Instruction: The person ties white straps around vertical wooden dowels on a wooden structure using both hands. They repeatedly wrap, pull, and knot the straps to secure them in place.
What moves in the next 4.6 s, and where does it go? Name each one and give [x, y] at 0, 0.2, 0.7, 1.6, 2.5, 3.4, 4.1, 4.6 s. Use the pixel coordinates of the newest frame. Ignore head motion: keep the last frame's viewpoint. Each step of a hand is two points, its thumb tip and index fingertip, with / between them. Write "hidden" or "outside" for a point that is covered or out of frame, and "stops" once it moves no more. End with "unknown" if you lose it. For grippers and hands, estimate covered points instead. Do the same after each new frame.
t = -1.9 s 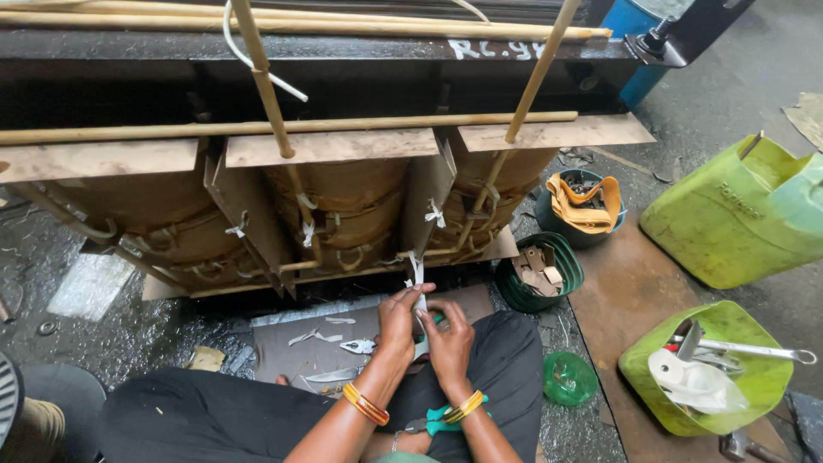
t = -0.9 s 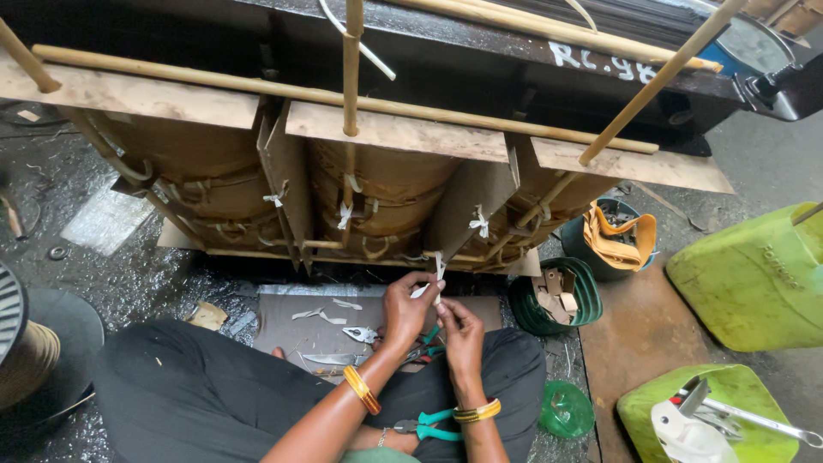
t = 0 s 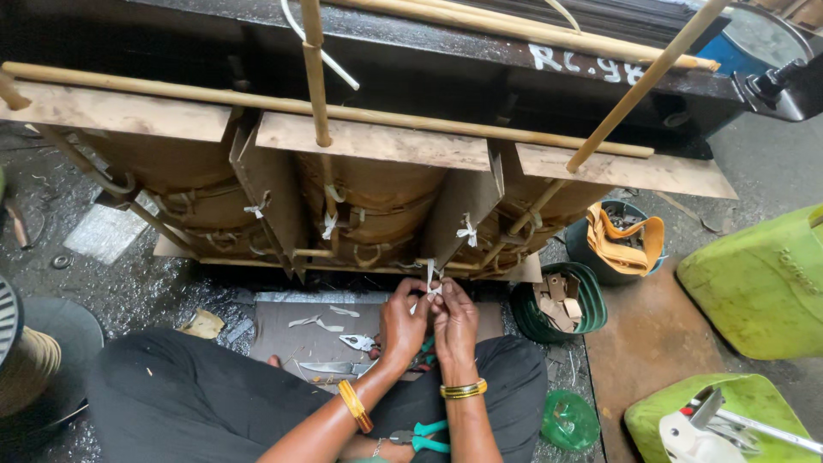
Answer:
white cloth strap: [431, 289] [433, 292] [439, 284] [432, 303] [427, 274] [413, 348] [423, 322] [428, 286]
teal-handled cutting pliers: [422, 437] [422, 437] [422, 437] [422, 437] [422, 437] [422, 437] [422, 437] [441, 410]
left hand: [429, 294]/[426, 290] [427, 295]/[427, 292] [416, 297]/[422, 300] [428, 312]/[432, 302] [421, 286]/[432, 264] [430, 306]/[431, 304] [432, 291]/[428, 296] [439, 289]/[428, 278]
right hand: [446, 285]/[442, 277] [443, 302]/[441, 291] [471, 295]/[463, 294] [443, 311]/[431, 286] [437, 297]/[429, 282] [428, 350]/[424, 339] [423, 384]/[403, 366] [450, 423]/[455, 406]

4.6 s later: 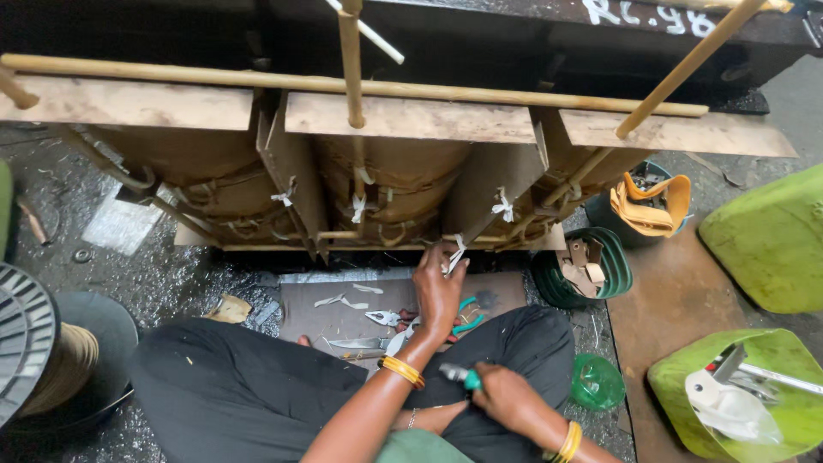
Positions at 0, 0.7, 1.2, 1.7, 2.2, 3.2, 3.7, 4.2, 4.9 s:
white cloth strap: [453, 261] [452, 280] [448, 279] [422, 293] [434, 304] [463, 299] [423, 348] [430, 343] [412, 343]
teal-handled cutting pliers: [468, 378] [481, 271] [480, 266] [472, 291] [502, 294] stops
left hand: [463, 263]/[452, 253] [458, 263]/[463, 271] [456, 263]/[457, 269] [428, 266]/[433, 273] [405, 277]/[410, 268] [449, 287]/[455, 279] [481, 268]/[483, 260] [473, 266]/[468, 262] [470, 261]/[465, 257]
right hand: [478, 390]/[481, 374] [471, 278]/[470, 258] [469, 276]/[473, 256] [463, 297]/[471, 277] [439, 288]/[430, 288] [495, 250]/[489, 244] [469, 242]/[460, 237] [476, 250]/[461, 251] [424, 238]/[418, 240]

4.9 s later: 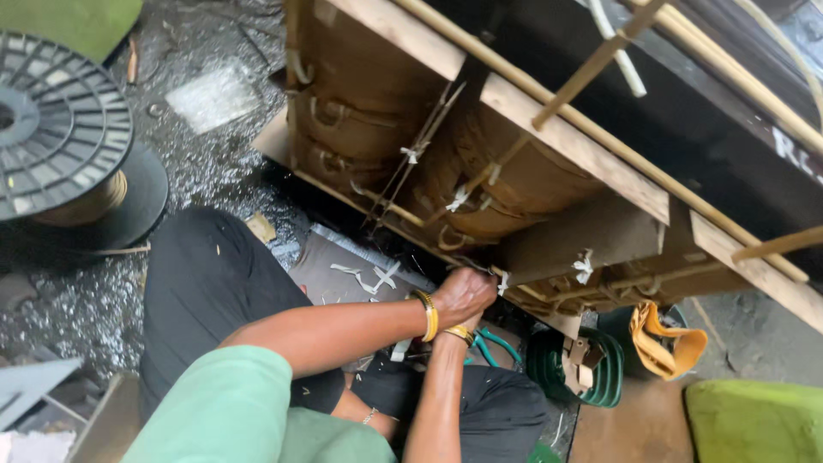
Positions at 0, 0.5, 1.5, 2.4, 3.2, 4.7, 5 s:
white cloth strap: [401, 349] [408, 355] [479, 272] [475, 318] [482, 292] [479, 309] [479, 299]
left hand: [490, 304]/[487, 299] [488, 286]/[484, 285] [486, 306]/[492, 287] [491, 292]/[488, 297] [484, 293]/[476, 290] [467, 296]/[467, 308] [469, 286]/[472, 295]
right hand: [464, 262]/[456, 261] [478, 287]/[466, 277] [480, 296]/[472, 289] [482, 320]/[480, 307] [494, 295]/[480, 284] [485, 320]/[480, 317] [491, 321]/[491, 316]

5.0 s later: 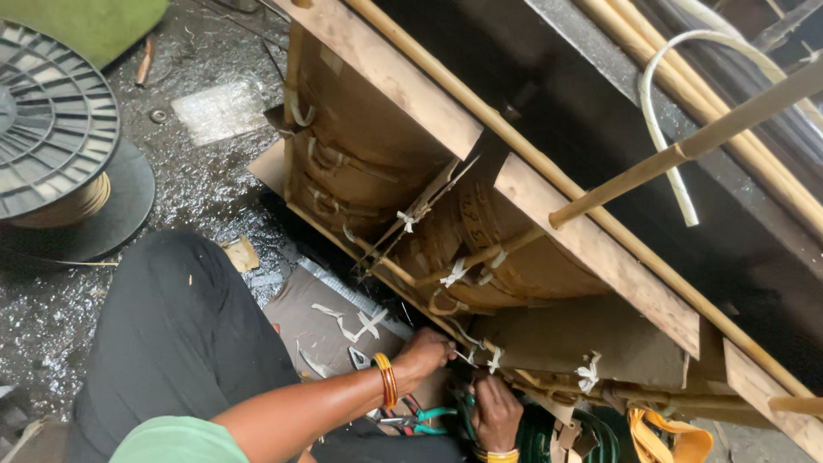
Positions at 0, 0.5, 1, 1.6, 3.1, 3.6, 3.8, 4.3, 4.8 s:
white cloth strap: [468, 360] [463, 356] [459, 392] [416, 399] [411, 394] [416, 427] [446, 373] [452, 362] [454, 358]
teal-handled cutting pliers: [491, 421] [491, 421] [491, 421] [491, 421] [491, 421] [491, 421] [469, 409] [473, 398] [465, 401]
left hand: [460, 344]/[461, 354] [468, 414]/[475, 403] [455, 361]/[461, 352] [459, 360]/[469, 353] [443, 370]/[439, 382] [443, 362]/[436, 355] [453, 370]/[442, 348] [453, 362]/[457, 348] [442, 363]/[438, 362]
right hand: [477, 387]/[479, 381] [464, 380]/[471, 366] [465, 369]/[471, 367] [469, 370]/[470, 365] [426, 381]/[433, 379] [447, 433]/[450, 408] [477, 423]/[493, 385] [467, 406]/[482, 379] [447, 397]/[456, 372]

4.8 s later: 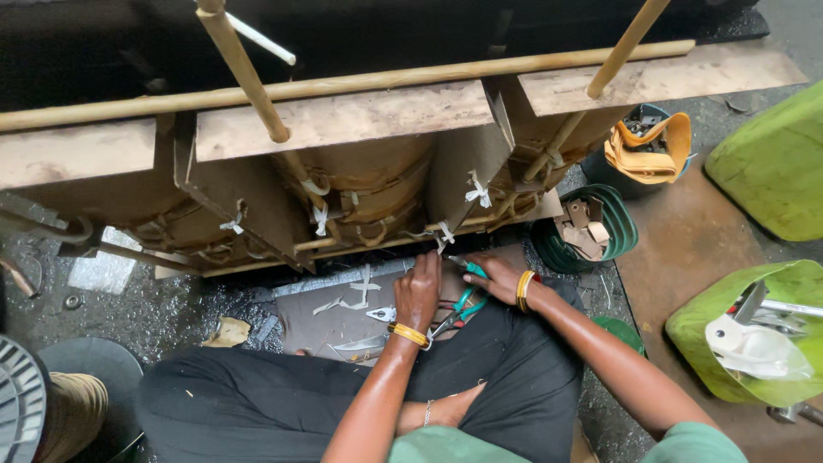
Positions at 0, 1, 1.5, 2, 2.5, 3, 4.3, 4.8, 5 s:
white cloth strap: [440, 250] [433, 314] [458, 346] [495, 283] [488, 290] [507, 287] [523, 235] [519, 236] [522, 223]
teal-handled cutting pliers: [473, 269] [468, 269] [482, 375] [497, 396] stops
left hand: [434, 261]/[431, 263] [437, 266]/[440, 273] [449, 341]/[456, 337] [431, 262]/[445, 252] [513, 179]/[511, 144] [496, 182]/[496, 171] [497, 206]/[508, 211] [524, 209]/[538, 208] [515, 203]/[521, 202]
right hand: [461, 278]/[454, 255] [462, 281]/[468, 267] [490, 396]/[489, 364] [503, 284]/[489, 282] [522, 173]/[522, 164] [515, 183]/[520, 191] [537, 211]/[528, 208] [539, 236]/[542, 218] [541, 223]/[539, 212]

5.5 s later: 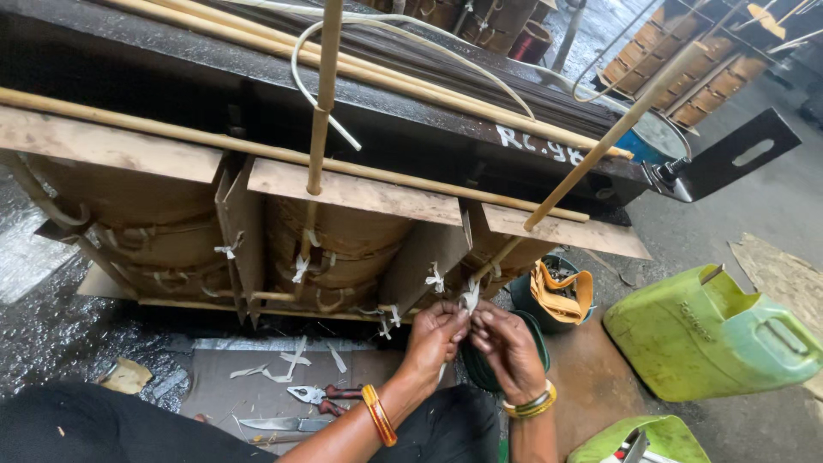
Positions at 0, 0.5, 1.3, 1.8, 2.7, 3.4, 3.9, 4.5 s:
white cloth strap: [468, 304] [480, 312] [457, 315] [473, 347] [458, 357] [464, 368] [463, 307] [468, 312]
teal-handled cutting pliers: hidden hidden hidden hidden hidden hidden outside [488, 321]
left hand: [466, 311]/[466, 315] [455, 330]/[459, 315] [452, 325]/[450, 319] [450, 313]/[454, 305] [464, 325]/[452, 323] [457, 318]/[452, 307] [470, 308]/[478, 312] [467, 309]/[474, 324]
right hand: [489, 319]/[474, 310] [502, 313]/[490, 332] [473, 315]/[468, 301] [478, 319]/[475, 310] [482, 318]/[484, 306] [467, 387]/[483, 360] outside [481, 345]/[480, 319]

